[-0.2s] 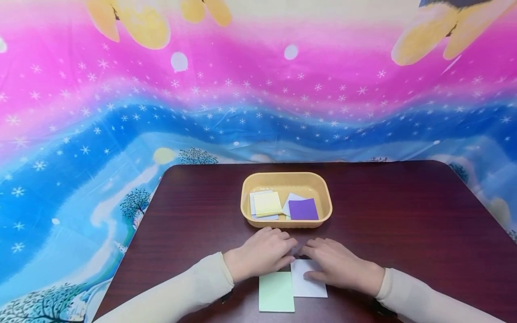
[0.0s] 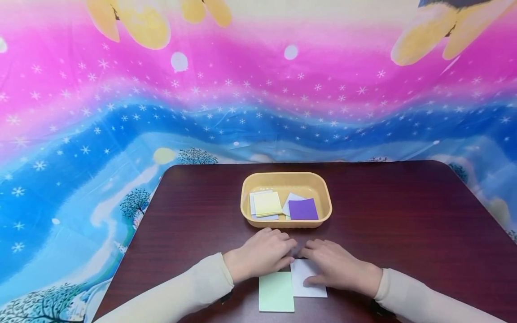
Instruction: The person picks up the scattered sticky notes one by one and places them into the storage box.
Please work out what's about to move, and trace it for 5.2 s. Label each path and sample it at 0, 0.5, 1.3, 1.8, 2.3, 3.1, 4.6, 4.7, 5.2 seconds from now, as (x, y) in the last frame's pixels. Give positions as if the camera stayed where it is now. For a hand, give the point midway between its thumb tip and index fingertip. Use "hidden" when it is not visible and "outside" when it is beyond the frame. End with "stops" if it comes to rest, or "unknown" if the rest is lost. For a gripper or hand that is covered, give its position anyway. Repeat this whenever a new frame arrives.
pale lavender sticky note pad: (309, 278) (309, 278) (310, 276) (310, 274) (310, 269) (313, 259) (323, 239) (322, 237) (323, 230)
left hand: (294, 258) (294, 259) (294, 260) (293, 259) (292, 258) (295, 255) (302, 243) (302, 242) (304, 235)
right hand: (304, 272) (305, 273) (308, 272) (309, 265) (308, 259) (313, 252) (323, 231) (323, 229) (323, 221)

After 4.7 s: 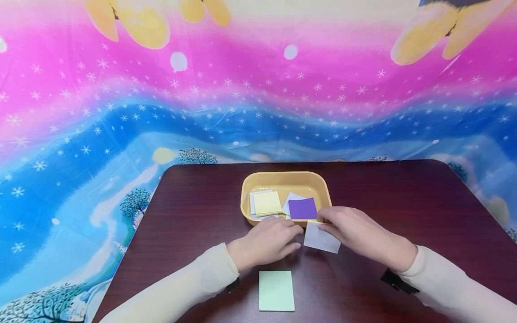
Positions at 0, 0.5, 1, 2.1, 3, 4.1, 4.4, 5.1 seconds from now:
pale lavender sticky note pad: (322, 237) (323, 230) (321, 222) (315, 203) (312, 194) (305, 198) (304, 201) (304, 203)
left hand: (302, 241) (304, 235) (301, 230) (297, 213) (292, 202) (286, 198) stops
right hand: (323, 229) (323, 221) (322, 214) (318, 194) (316, 186) (307, 188) (307, 191) (305, 193)

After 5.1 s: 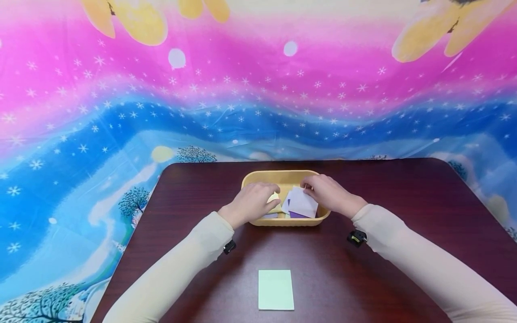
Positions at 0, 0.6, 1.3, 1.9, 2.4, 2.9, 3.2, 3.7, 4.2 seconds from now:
left hand: (282, 198) (282, 199) (281, 197) (281, 199) (280, 201) (279, 203) (279, 205) (281, 209) (279, 214)
right hand: (305, 192) (302, 193) (301, 190) (299, 193) (298, 196) (296, 200) (295, 203) (294, 210) (293, 216)

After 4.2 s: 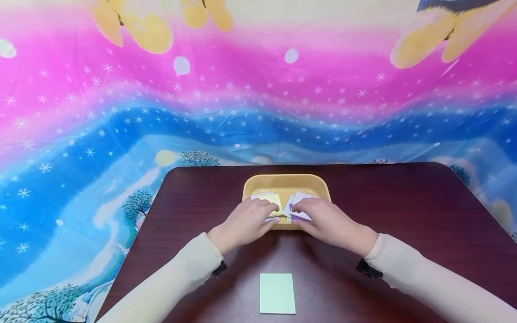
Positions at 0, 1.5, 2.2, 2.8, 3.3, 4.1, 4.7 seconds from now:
left hand: (280, 217) (282, 234) (283, 246) (284, 262) (283, 273) (282, 285) (282, 285)
right hand: (295, 219) (294, 237) (296, 244) (296, 249) (296, 253) stops

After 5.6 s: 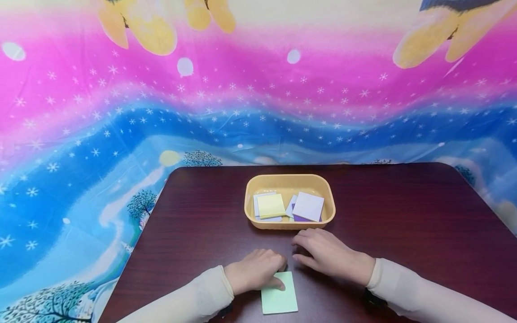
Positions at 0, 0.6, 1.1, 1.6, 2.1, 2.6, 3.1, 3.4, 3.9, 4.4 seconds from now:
light green sticky note pad: (279, 293) (278, 285) (276, 274) (274, 266) (273, 262) (271, 259) (269, 257) (269, 256) (268, 252) (267, 247)
left hand: (284, 285) (284, 276) (284, 267) (283, 261) (281, 258) (279, 255) (277, 253) (277, 252) (275, 248) (274, 242)
right hand: (295, 253) (296, 251) (295, 252) (294, 250) (295, 249) (294, 248) (293, 247) (292, 246) (291, 244) (288, 239)

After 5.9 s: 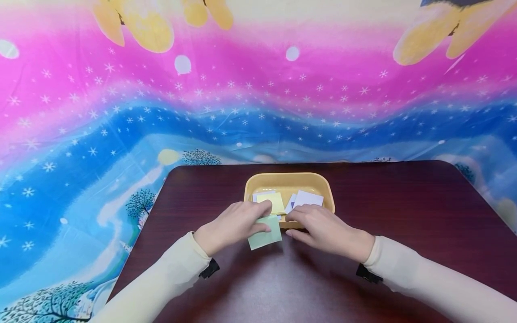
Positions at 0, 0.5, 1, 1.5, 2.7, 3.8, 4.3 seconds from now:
light green sticky note pad: (264, 232) (263, 226) (263, 221) (264, 215) (268, 203) (274, 200) (276, 201)
left hand: (270, 227) (267, 220) (268, 214) (267, 206) (271, 195) (279, 193) (282, 193)
right hand: (289, 230) (290, 226) (291, 224) (292, 222) (297, 212) (302, 207) (303, 207)

